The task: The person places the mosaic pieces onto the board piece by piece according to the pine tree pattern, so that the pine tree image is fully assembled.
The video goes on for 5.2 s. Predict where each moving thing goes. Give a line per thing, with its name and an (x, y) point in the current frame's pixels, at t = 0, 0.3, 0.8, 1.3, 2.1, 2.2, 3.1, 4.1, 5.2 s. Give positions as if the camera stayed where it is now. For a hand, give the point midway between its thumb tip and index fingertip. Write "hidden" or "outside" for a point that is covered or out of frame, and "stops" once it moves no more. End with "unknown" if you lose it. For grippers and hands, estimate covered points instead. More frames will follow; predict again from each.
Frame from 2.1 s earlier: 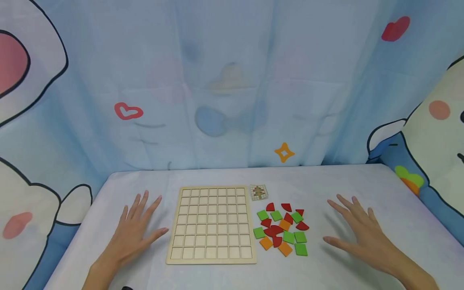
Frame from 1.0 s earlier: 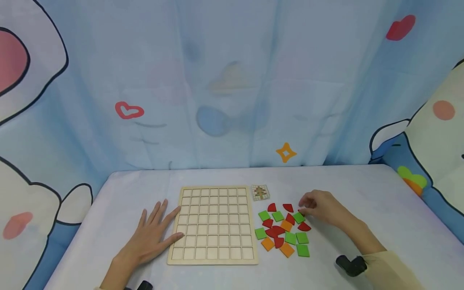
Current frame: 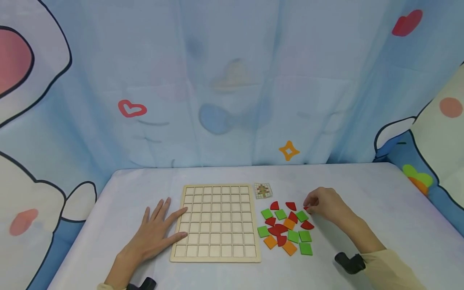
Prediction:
red triangle tile: (307, 208) (306, 207) (307, 208) (306, 209) (243, 194) (236, 193) (217, 192) stops
right hand: (316, 207) (316, 207) (318, 207) (315, 207) (256, 194) (249, 192) (229, 188) (228, 190) (248, 200)

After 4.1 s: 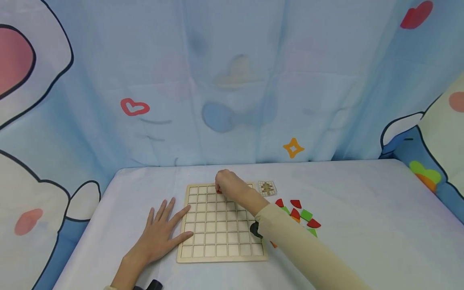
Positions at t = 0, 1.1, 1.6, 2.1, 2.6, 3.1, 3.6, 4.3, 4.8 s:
red quarter-circle tile: (287, 227) (287, 227) (287, 227) (287, 227) (286, 228) (287, 227) (286, 227) (284, 226) (266, 219)
right hand: (232, 188) (252, 198) (291, 229) (294, 230) (292, 227) (294, 227) (294, 227) (293, 227) (276, 218)

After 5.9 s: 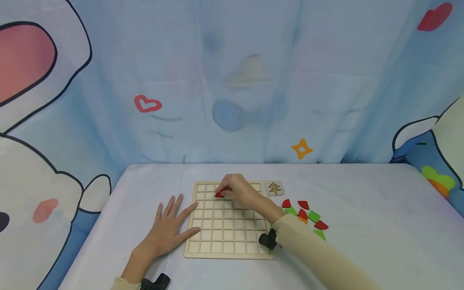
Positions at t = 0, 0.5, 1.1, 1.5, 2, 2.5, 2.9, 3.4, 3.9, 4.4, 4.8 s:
right hand: (232, 192) (231, 193) (231, 196) (230, 197) (231, 196) (242, 202) (285, 224) (322, 247) stops

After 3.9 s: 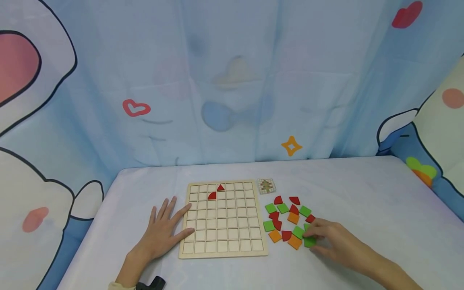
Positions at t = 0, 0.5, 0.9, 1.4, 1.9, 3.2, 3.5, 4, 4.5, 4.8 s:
green square tile: (310, 242) (309, 242) (309, 242) (313, 244) (308, 240) (227, 194) (221, 194) stops
right hand: (315, 242) (315, 241) (315, 240) (318, 242) (315, 239) (236, 193) (232, 192) stops

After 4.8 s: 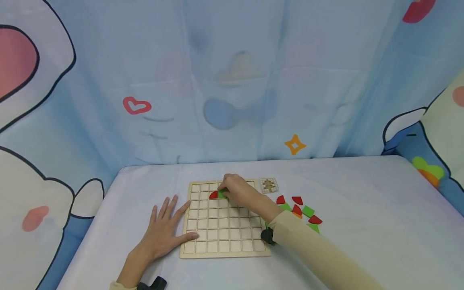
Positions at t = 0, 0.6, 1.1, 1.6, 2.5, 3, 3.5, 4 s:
right hand: (234, 192) (235, 192) (241, 196) (284, 222) (295, 236) (295, 235) (294, 240) (289, 239)

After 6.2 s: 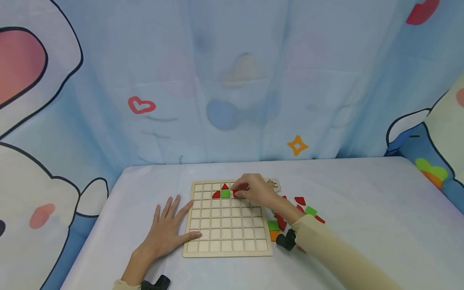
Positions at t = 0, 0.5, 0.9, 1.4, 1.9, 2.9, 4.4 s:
right hand: (246, 191) (244, 190) (245, 190) (245, 190) (246, 191) (290, 216) (288, 224)

